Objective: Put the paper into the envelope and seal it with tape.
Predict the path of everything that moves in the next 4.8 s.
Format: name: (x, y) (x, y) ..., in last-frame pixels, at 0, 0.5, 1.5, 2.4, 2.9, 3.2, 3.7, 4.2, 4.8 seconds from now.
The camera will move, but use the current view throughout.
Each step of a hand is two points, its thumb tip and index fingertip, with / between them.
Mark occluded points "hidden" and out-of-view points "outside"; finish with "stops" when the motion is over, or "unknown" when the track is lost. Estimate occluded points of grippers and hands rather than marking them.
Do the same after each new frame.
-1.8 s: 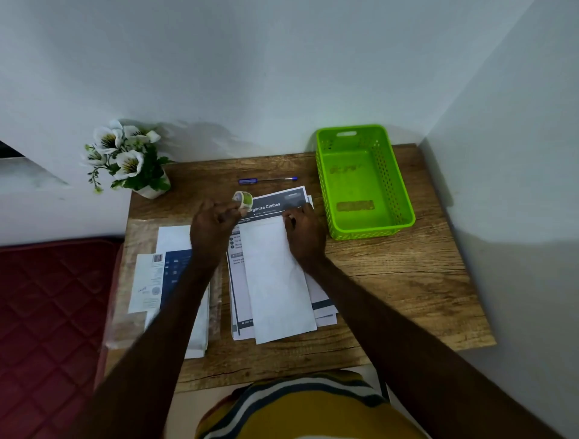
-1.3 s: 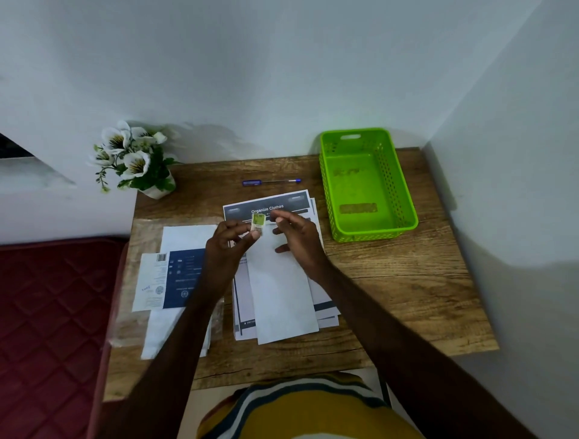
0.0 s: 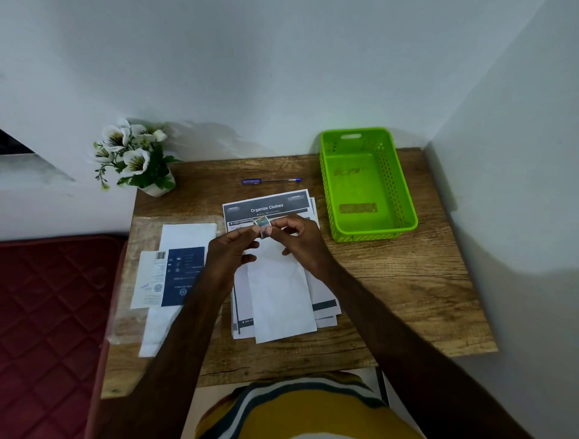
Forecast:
small tape roll: (262, 225) (262, 233) (228, 206) (215, 191) stops
small teal stamp: hidden (264, 236) (262, 242) (277, 234) (280, 234) (286, 228) (287, 222) stops
left hand: (255, 225)/(253, 224) (252, 224)/(249, 227) (228, 202)/(225, 216) (273, 240)/(267, 241) (270, 232)/(270, 230) (280, 223)/(276, 225) (281, 218)/(279, 220) stops
right hand: (270, 227)/(271, 222) (270, 232)/(268, 222) (269, 237)/(271, 237) (281, 240)/(282, 238) (284, 238)/(284, 240) (289, 234)/(286, 238) (289, 228)/(288, 234) (289, 227)/(289, 237) (287, 225)/(286, 239)

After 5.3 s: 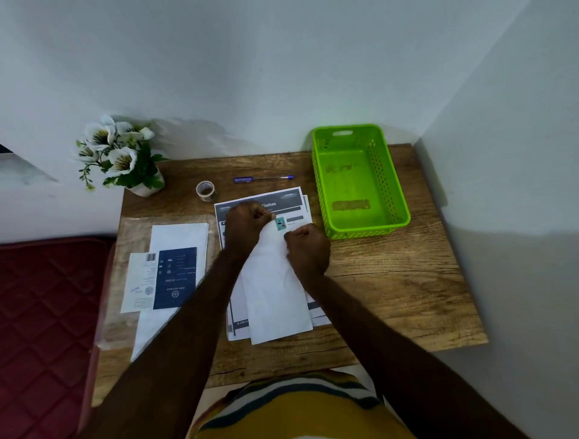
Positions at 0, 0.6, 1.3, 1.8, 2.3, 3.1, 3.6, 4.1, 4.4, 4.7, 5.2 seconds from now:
small teal stamp: (280, 223) (279, 223) (280, 223) (281, 223) (280, 224) (280, 224) (282, 208) (285, 209) (285, 209) (292, 194) hidden
white envelope: (273, 281) (273, 281) (273, 281) (273, 281) (273, 281) (274, 279) (273, 267) (271, 266) (271, 266) (283, 254) (356, 153)
left hand: (274, 214)/(269, 218) (272, 217)/(269, 218) (269, 218)/(267, 217) (270, 219)/(266, 218) (271, 218)/(266, 219) (256, 223)/(250, 223) (251, 210)/(247, 211) (247, 206)/(251, 200) (242, 207)/(250, 203) (236, 198)/(245, 194) (230, 200)/(241, 198)
right hand: (289, 235)/(292, 237) (281, 240)/(284, 215) (275, 249)/(278, 224) (274, 246)/(280, 217) (273, 252)/(288, 220) (271, 257)/(287, 225) (293, 258)/(313, 233) (288, 275)/(285, 271) (289, 278)/(285, 272) (300, 262)/(295, 258) (375, 177)/(374, 177)

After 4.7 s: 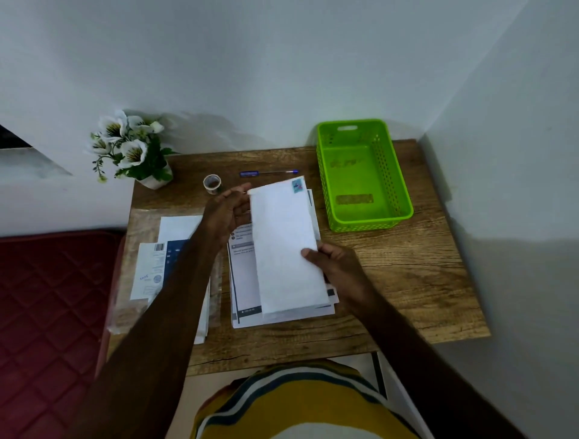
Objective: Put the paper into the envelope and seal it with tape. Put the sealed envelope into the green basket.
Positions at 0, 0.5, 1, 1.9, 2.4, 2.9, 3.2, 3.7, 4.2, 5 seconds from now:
white envelope: (287, 244) (360, 146) (356, 180) stops
printed sheet titled Organize Clothes: (246, 266) (246, 266) (246, 266) (277, 254) (277, 254) (277, 255) (280, 261) (278, 264) stops
left hand: (242, 191)/(251, 187) (236, 192)/(247, 191) (239, 199)/(246, 199) (259, 218)/(247, 195) (257, 221)/(250, 192) (256, 220)/(247, 199) (252, 224)/(247, 211) (267, 245)/(258, 221) (263, 242)/(256, 219) (267, 240)/(254, 211)
right hand: (303, 252)/(298, 248) (378, 169)/(376, 169) (341, 164)/(344, 175) (281, 223)/(281, 208) (279, 208)/(279, 189) (284, 214)/(283, 188) (291, 215)/(293, 203) (279, 240)/(292, 228) (270, 243)/(272, 221) (281, 241)/(289, 211)

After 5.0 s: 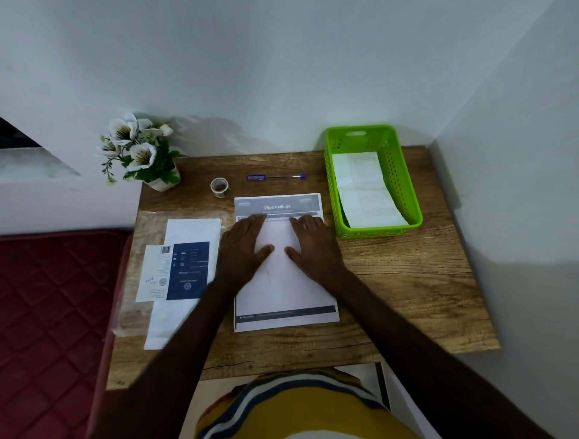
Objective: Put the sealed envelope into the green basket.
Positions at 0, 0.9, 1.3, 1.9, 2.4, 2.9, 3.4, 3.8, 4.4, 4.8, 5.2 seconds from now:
printed sheet titled Organize Clothes: (282, 272) (283, 273) (283, 282) (282, 286) (282, 285) (282, 285) (283, 286) (282, 264) (276, 267) (284, 265) (287, 265)
left hand: (272, 245)/(260, 216) (274, 250)/(265, 221) (268, 262)/(266, 245) (274, 280)/(269, 258) (274, 282)/(260, 255) (277, 284)/(263, 244) (275, 287)/(269, 252) (265, 259)/(270, 242) (271, 279)/(267, 252) (271, 280)/(264, 251) (271, 278)/(263, 249)
right hand: (286, 247)/(295, 216) (283, 252)/(285, 222) (295, 254)/(296, 247) (291, 278)/(293, 257) (295, 280)/(304, 251) (294, 281)/(295, 243) (296, 282)/(291, 245) (299, 248)/(293, 240) (283, 277)/(283, 251) (295, 282)/(308, 250) (300, 285)/(316, 251)

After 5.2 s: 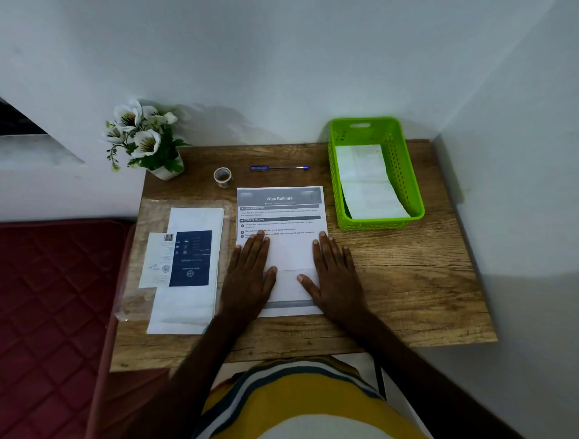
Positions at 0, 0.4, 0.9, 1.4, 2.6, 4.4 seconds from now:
white envelope: hidden hidden hidden (189, 270) (188, 280) (167, 187)
left hand: (273, 267)/(265, 239) (271, 265)/(263, 237) (183, 237)/(182, 217) (162, 244)/(160, 225) (163, 241)/(161, 224) (153, 214)/(164, 243)
right hand: (302, 274)/(318, 241) (301, 272)/(316, 238) (248, 314)/(248, 302) (198, 332)/(202, 317) (208, 333)/(207, 328) (201, 155)/(201, 148)

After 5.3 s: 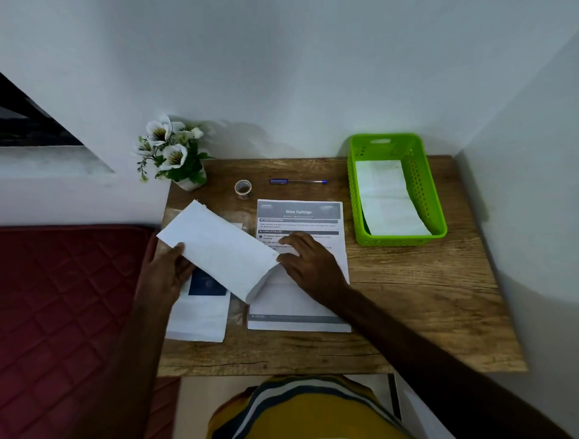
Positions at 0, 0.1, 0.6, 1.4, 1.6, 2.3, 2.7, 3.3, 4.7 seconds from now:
printed sheet titled Organize Clothes: (291, 271) (290, 270) (292, 268) (304, 266) (303, 267) (302, 265) (303, 269) (330, 257) (304, 275)
left hand: (183, 244)/(181, 241) (184, 245)/(181, 242) (255, 277)/(247, 255) (270, 288)/(257, 255) (270, 288)/(256, 255) (270, 288)/(255, 256) (269, 286)/(255, 254) (273, 285)/(260, 257) (267, 281)/(264, 278)
right hand: (285, 258)/(284, 258) (285, 258)/(284, 258) (304, 257)/(296, 243) (322, 269)/(350, 266) (321, 271)/(349, 267) (333, 264)/(343, 257) (329, 265)/(328, 262) (370, 255)/(368, 258) (339, 273)/(338, 273)

